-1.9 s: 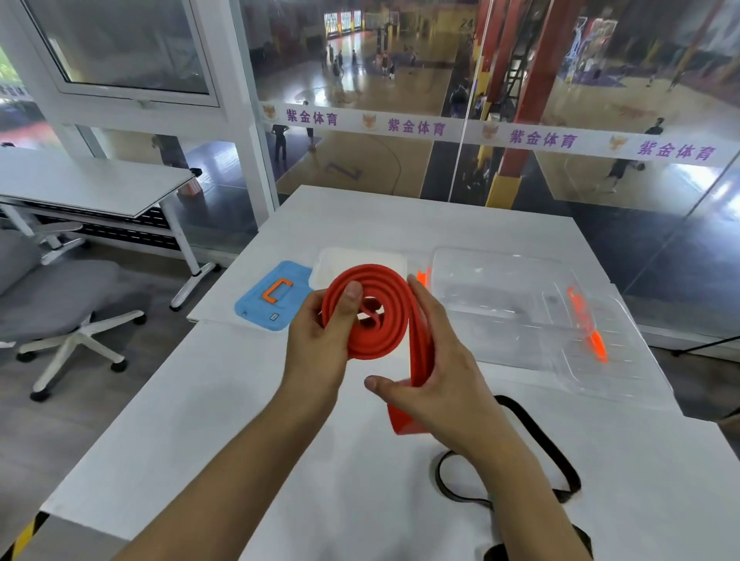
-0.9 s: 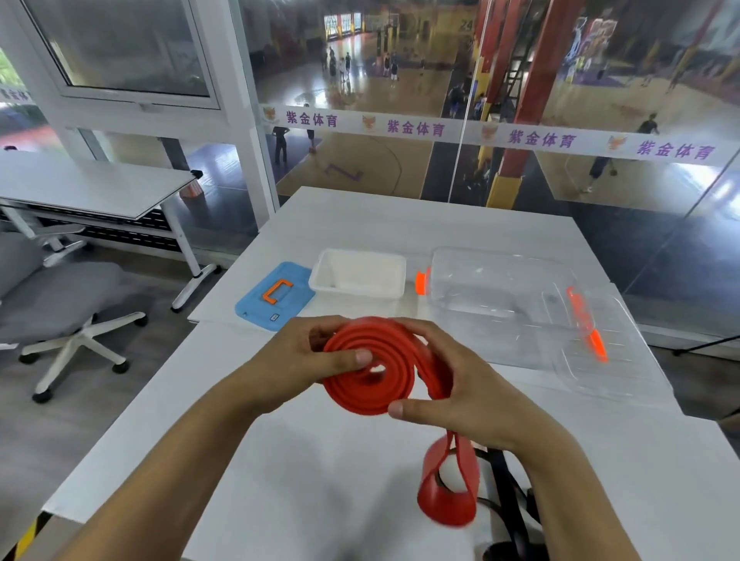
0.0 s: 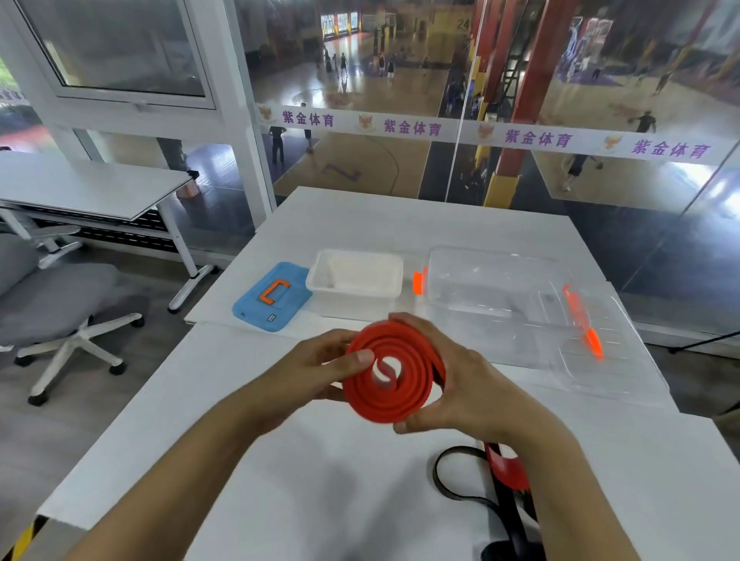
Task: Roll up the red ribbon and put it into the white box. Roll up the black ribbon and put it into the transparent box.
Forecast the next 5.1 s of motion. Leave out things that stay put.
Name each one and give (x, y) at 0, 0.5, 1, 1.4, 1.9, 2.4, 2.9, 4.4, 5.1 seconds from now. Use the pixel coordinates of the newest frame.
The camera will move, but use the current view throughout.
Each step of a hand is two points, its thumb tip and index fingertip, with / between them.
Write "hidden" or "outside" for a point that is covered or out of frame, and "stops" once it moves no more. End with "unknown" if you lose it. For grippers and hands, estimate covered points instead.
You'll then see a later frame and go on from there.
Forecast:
red ribbon: (390, 371) (371, 358) (387, 343) (414, 340) (366, 285) (355, 264) (358, 278) (357, 288) (364, 288)
left hand: (379, 347)/(381, 343) (367, 335)/(366, 335) (370, 333)/(374, 343) (408, 356)/(410, 360) (365, 302)/(368, 306) (343, 265)/(344, 258) (348, 276)/(350, 277) (346, 290)/(349, 289) (354, 287)/(361, 279)
right hand: (397, 433)/(388, 319) (396, 414)/(397, 320) (386, 397)/(424, 323) (415, 336)/(434, 323) (370, 283)/(381, 279) (356, 265)/(372, 259) (363, 280)/(373, 276) (360, 287)/(374, 283) (373, 287)/(375, 272)

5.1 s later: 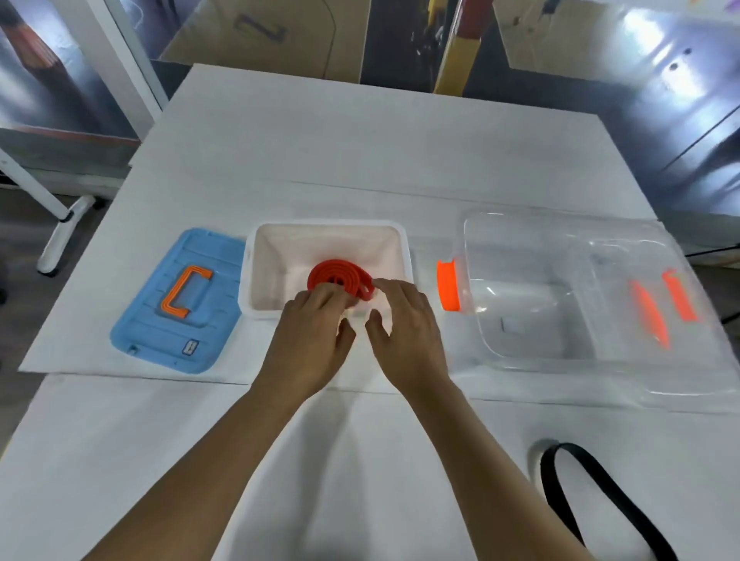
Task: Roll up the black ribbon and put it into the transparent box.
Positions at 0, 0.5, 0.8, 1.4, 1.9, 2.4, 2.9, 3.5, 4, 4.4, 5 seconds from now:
black ribbon: (590, 486) (590, 486) (590, 486) outside outside outside outside outside outside outside outside
left hand: (342, 326)/(353, 306) (448, 495)/(457, 463) outside outside outside unknown
right hand: (377, 319)/(376, 285) (533, 474)/(533, 430) outside/(639, 551) outside outside unknown

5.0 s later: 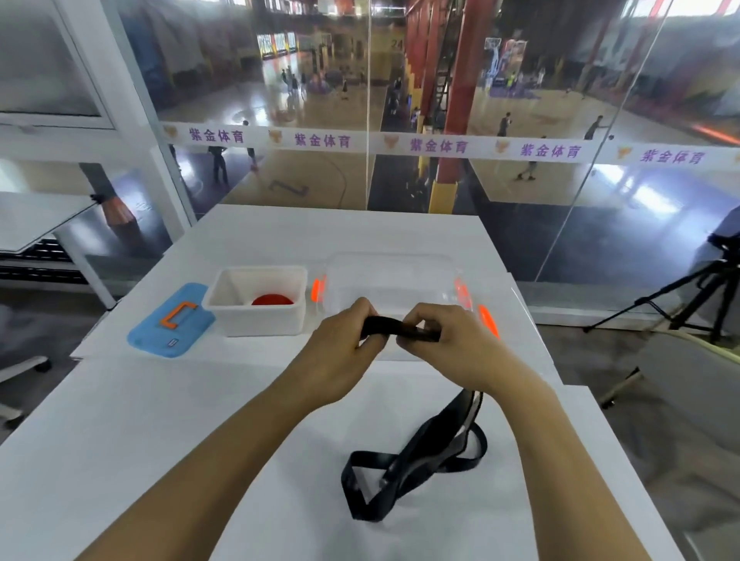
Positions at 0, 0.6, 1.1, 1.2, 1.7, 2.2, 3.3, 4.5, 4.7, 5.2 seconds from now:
black ribbon: (430, 434) (376, 336) (370, 378) (367, 384) (381, 353) (388, 372) (391, 380) (395, 367) (380, 391) (384, 347)
left hand: (384, 331)/(376, 337) (356, 316)/(392, 327) (366, 369)/(377, 368) (364, 379)/(370, 385) (366, 347)/(378, 340) (384, 371)/(386, 368) (384, 372)/(393, 370) (391, 365)/(402, 369) (384, 381)/(395, 369) (382, 339)/(386, 327)
right hand: (400, 334)/(404, 341) (368, 359)/(376, 304) (377, 384)/(364, 353) (372, 392)/(358, 359) (383, 361)/(386, 320) (382, 387)/(386, 335) (386, 396)/(378, 342) (376, 385)/(391, 325) (366, 416)/(361, 340) (376, 380)/(393, 317)

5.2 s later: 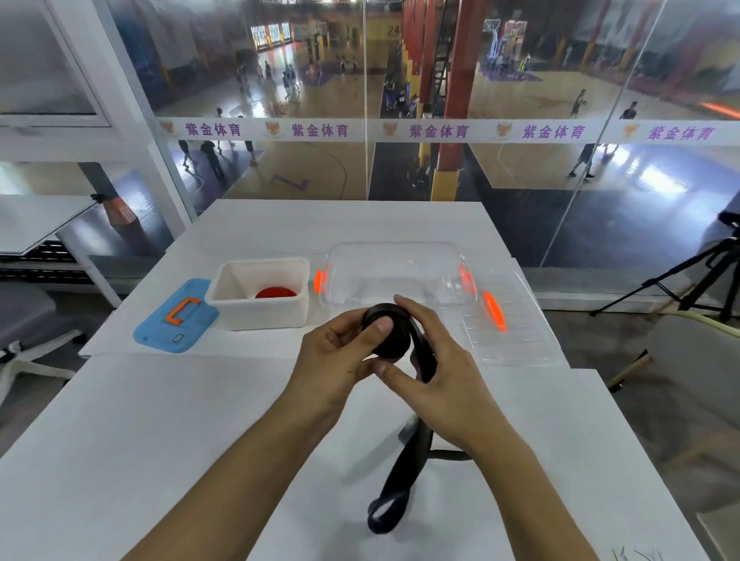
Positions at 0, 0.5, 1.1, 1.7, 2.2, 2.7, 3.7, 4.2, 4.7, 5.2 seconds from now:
black ribbon: (388, 332) (390, 371) (394, 331) (400, 322) (388, 348) (389, 348) (395, 338) (397, 326) (400, 303) (395, 354)
left hand: (386, 324)/(390, 312) (389, 347)/(397, 352) (388, 317)/(392, 300) (389, 312)/(393, 321) (383, 323)/(393, 324) (392, 335)/(400, 327) (403, 315)/(416, 307) (405, 314)/(409, 300) (394, 279)/(388, 286) (401, 340)/(407, 322)
right hand: (381, 366)/(396, 301) (380, 392)/(374, 323) (387, 372)/(395, 316) (381, 344)/(405, 278) (380, 381)/(374, 298) (384, 382)/(379, 302) (391, 376)/(387, 289) (385, 375)/(396, 279) (379, 345)/(424, 268) (396, 388)/(380, 299)

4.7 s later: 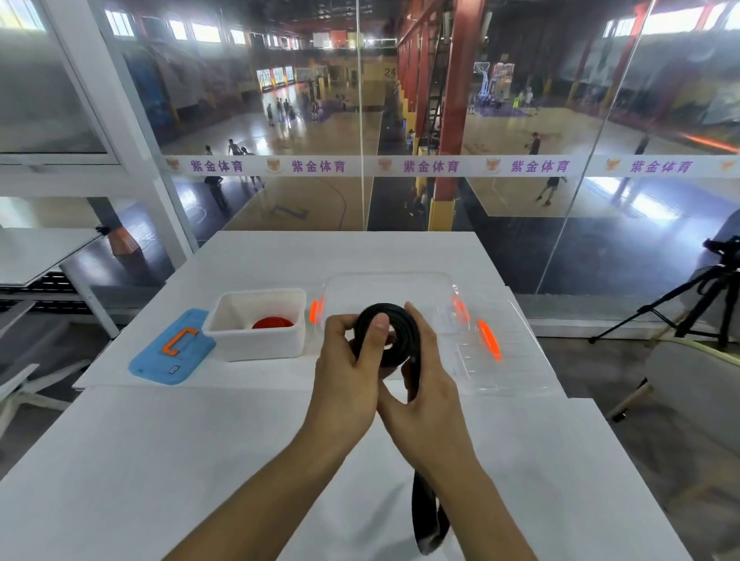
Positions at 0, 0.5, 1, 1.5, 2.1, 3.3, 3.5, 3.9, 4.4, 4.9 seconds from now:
black ribbon: (386, 337) (381, 386) (387, 357) (384, 327) (385, 385) (383, 359) (369, 378) (380, 333) (396, 340) (380, 378)
left hand: (379, 314)/(374, 320) (387, 373)/(393, 355) (387, 349)/(389, 331) (373, 308)/(376, 313) (399, 367)/(410, 356) (382, 340)/(392, 322) (379, 360)/(394, 339) (367, 314)/(379, 300) (379, 325)/(387, 326) (393, 369)/(394, 363)
right hand: (366, 377)/(408, 303) (382, 420)/(367, 333) (380, 403)/(394, 320) (363, 380)/(403, 292) (391, 430)/(367, 342) (395, 394)/(386, 306) (383, 410)/(366, 317) (385, 392)/(397, 282) (376, 378)/(402, 292) (387, 414)/(377, 309)

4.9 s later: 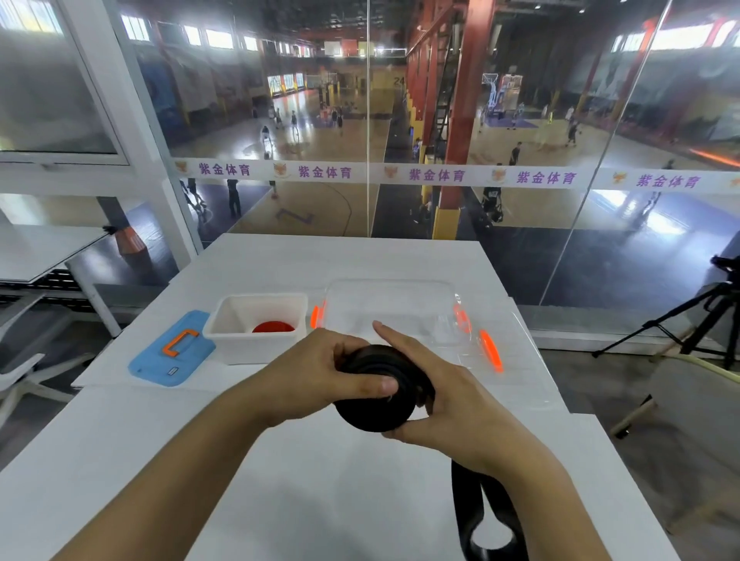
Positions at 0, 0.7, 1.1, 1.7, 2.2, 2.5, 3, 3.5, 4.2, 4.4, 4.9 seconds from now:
black ribbon: (378, 390) (378, 338) (368, 368) (371, 383) (381, 354) (391, 351) (377, 410) (368, 372) (383, 366) (367, 386) (330, 326)
left hand: (392, 381)/(393, 374) (377, 320)/(385, 314) (370, 361)/(372, 367) (374, 368)/(380, 381) (375, 339)/(382, 342) (381, 346)/(400, 346) (390, 379)/(398, 364) (364, 342)/(374, 332) (371, 336)/(370, 346) (383, 366)/(385, 351) (318, 295)/(321, 296)
right hand: (385, 426)/(377, 319) (366, 379)/(409, 289) (382, 407)/(382, 319) (414, 385)/(416, 309) (427, 352)/(417, 314) (364, 400)/(415, 302) (375, 466)/(361, 352) (414, 402)/(402, 337) (371, 416)/(398, 318) (363, 433)/(378, 328) (419, 372)/(404, 365)

